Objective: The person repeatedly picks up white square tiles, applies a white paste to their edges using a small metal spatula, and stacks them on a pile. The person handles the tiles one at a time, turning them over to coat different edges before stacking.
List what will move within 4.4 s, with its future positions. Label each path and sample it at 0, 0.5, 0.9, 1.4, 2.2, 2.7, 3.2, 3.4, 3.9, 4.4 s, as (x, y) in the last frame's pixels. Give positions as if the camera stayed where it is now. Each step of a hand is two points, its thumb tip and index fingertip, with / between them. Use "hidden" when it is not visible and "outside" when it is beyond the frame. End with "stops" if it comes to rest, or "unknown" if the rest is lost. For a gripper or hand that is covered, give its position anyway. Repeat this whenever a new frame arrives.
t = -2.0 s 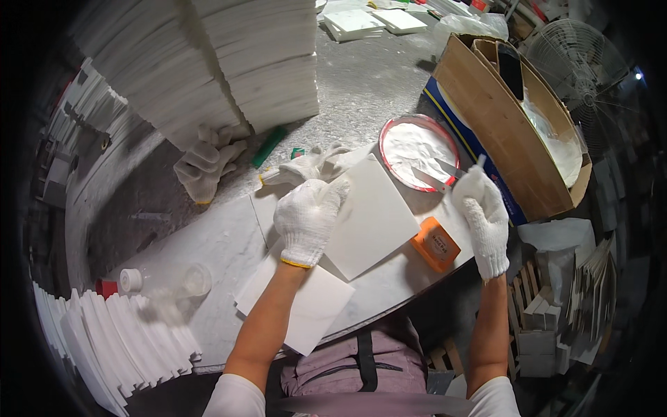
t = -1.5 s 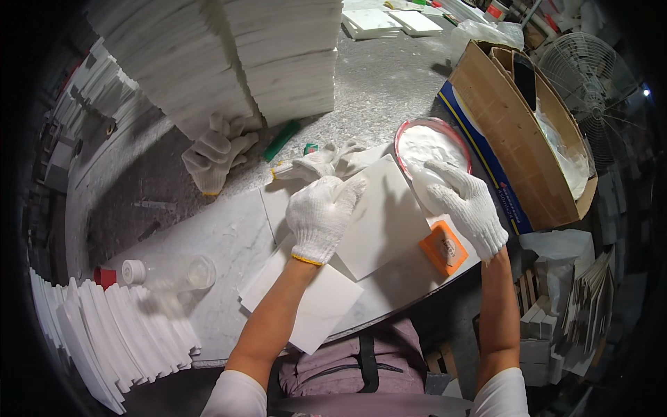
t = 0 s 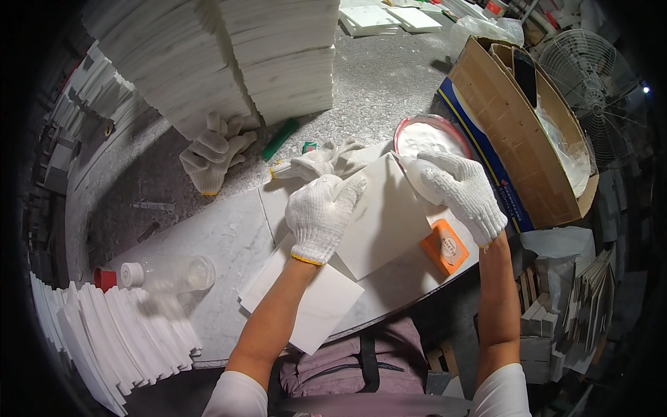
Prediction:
white square marble tile: (373, 216) (373, 216) (372, 216) (373, 215) (372, 214) (368, 213) (379, 198) (391, 161) (467, 193) (457, 207)
small translucent squeeze bottle: (422, 177) (422, 177) (421, 178) (509, 216) (498, 221) stops
left hand: (361, 185)/(342, 195) (358, 187)/(341, 193) (360, 185)/(341, 195) (359, 184)/(343, 197) (354, 186)/(342, 193) (348, 184)/(335, 191) (356, 196)/(315, 145) (429, 205)/(404, 122) (473, 247)/(508, 208) (471, 265)/(498, 227)
right hand: (428, 172)/(419, 158) (427, 173)/(418, 158) (428, 177)/(422, 160) (505, 222)/(503, 206) (500, 249)/(527, 236) (403, 206)/(401, 193) (419, 205)/(411, 196) (403, 188)/(387, 183) (423, 203)/(413, 190) (409, 214)/(402, 198)

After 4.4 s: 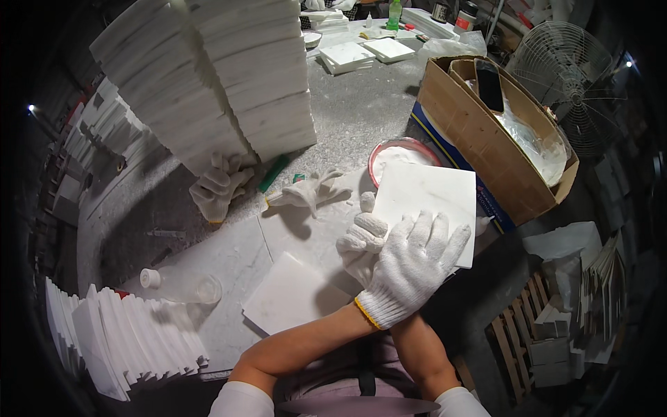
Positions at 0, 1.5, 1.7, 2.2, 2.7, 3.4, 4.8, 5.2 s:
white square marble tile: (423, 214) (376, 229) (386, 225) (394, 216) (374, 147) (344, 161) (310, 294) (310, 295)
flat metal blade: hidden (416, 193) (411, 190) (435, 181) (425, 188) (411, 178) (396, 266) (362, 266)
left hand: (445, 265)/(463, 226) (352, 249)/(373, 233) (360, 241)/(382, 224) (369, 232)/(390, 211) (366, 156)/(358, 143) (325, 155)/(322, 146) (279, 323)/(280, 304) (311, 344)/(300, 323)
right hand: (383, 225)/(374, 211) (434, 196)/(430, 192) (434, 191)/(429, 186) (454, 192)/(454, 184) (442, 197)/(443, 189) (431, 185)/(430, 179) (415, 282)/(408, 271) (389, 272)/(385, 262)

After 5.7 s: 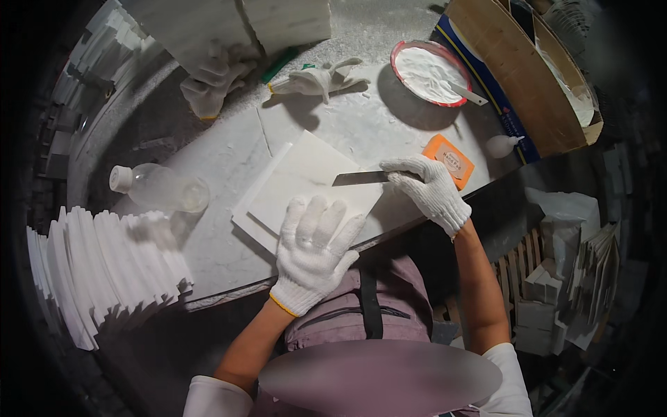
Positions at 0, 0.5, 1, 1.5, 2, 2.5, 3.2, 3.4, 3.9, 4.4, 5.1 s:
white square marble tile: (315, 191) (314, 189) (314, 191) (314, 191) (313, 191) (315, 192) (314, 195) (316, 194) (313, 194) (319, 197) (315, 205)
flat metal blade: (361, 178) (355, 181) (361, 179) (362, 185) (358, 177) (466, 213) (406, 172) (371, 166) (374, 191) (354, 232) (324, 240)
left hand: (352, 257)/(358, 220) (349, 247)/(360, 222) (348, 245)/(362, 224) (347, 238)/(361, 221) (351, 241)/(363, 221) (369, 233)/(358, 191) (358, 259)/(356, 235) (353, 254)/(355, 234) (353, 254)/(354, 234) (305, 190)/(285, 157) (297, 186)/(293, 176)
right hand: (392, 181)/(384, 167) (391, 188)/(379, 173) (395, 196)/(385, 178) (396, 190)/(385, 172) (394, 188)/(380, 172) (465, 235)/(453, 218) (432, 190)/(428, 176) (401, 172)/(396, 161) (407, 192)/(398, 176) (373, 237)/(364, 229) (357, 244)/(352, 235)

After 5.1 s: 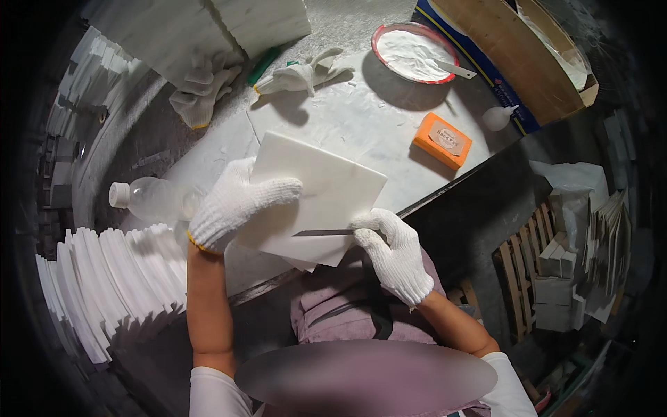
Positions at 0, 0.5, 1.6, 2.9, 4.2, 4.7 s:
white square marble tile: (311, 198) (310, 213) (329, 219) (327, 216) (326, 217) (320, 219)
flat metal blade: (325, 232) (462, 198) (343, 193) (360, 194) (425, 183) (455, 216)
left hand: (289, 181)/(286, 172) (316, 250)/(339, 224) (333, 256)/(352, 240) (331, 254)/(350, 240) (333, 256)/(354, 240) (324, 258)/(335, 248)
right hand: (359, 234)/(353, 225) (460, 204)/(446, 194) (385, 185)/(354, 180) (406, 193)/(374, 185) (444, 205)/(439, 181) (447, 232)/(441, 226)

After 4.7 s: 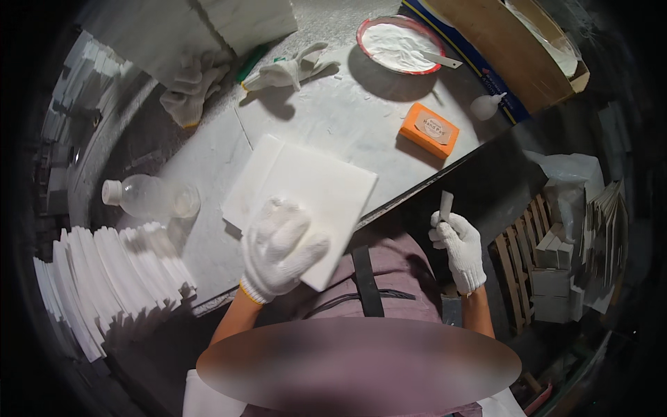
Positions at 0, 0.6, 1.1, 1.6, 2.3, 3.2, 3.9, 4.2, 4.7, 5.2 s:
white square marble tile: (307, 211) (260, 187) (281, 186) (300, 193) (309, 197) (311, 197) stops
flat metal blade: (446, 206) (425, 196) (433, 183) (389, 187) (375, 184) (374, 186) (375, 185) (373, 184) (377, 190) (385, 221)
left hand: (313, 250)/(323, 239) (253, 230)/(250, 223) (236, 160)/(238, 153) (308, 148)/(295, 153) (338, 172)/(334, 136) (339, 172)/(335, 138) (340, 171)/(334, 139) (339, 170)/(335, 137) (339, 169)/(334, 137) (318, 151)/(307, 126)
right hand: (439, 222)/(433, 218) (438, 212)/(441, 205) (427, 213)/(422, 202) (400, 217)/(397, 194) (392, 213)/(390, 181) (392, 216)/(388, 183) (392, 217)/(389, 185) (390, 217)/(385, 185) (382, 215)/(375, 181) (383, 235)/(373, 230)

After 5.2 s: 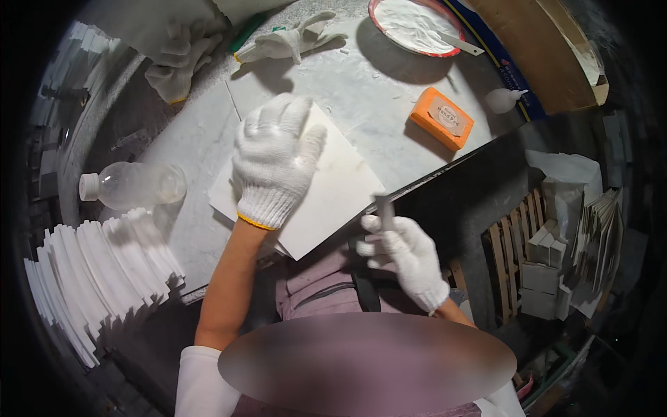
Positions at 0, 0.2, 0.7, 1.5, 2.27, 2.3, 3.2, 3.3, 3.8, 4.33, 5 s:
white square marble tile: (307, 179) (301, 180) (318, 181) stops
flat metal blade: (386, 213) (354, 203) (382, 129) (373, 125) (371, 126) (371, 126) (371, 128) (371, 128) (368, 127) stops
left hand: (316, 134)/(306, 106) (301, 145)/(285, 121) (296, 179)/(269, 148) (339, 160)/(322, 115) (337, 162)/(320, 117) (336, 162)/(320, 117) (337, 163)/(320, 121) (337, 163)/(319, 121) (336, 168)/(322, 124) (335, 160)/(322, 119) (335, 159)/(322, 119)
right hand: (383, 229)/(372, 221) (362, 225)/(353, 215) (392, 159)/(384, 151) (381, 156)/(384, 121) (378, 160)/(382, 120) (378, 160)/(383, 120) (378, 161)/(383, 124) (378, 161)/(382, 125) (374, 163)/(375, 127) (376, 153)/(374, 127) (376, 156)/(379, 122)

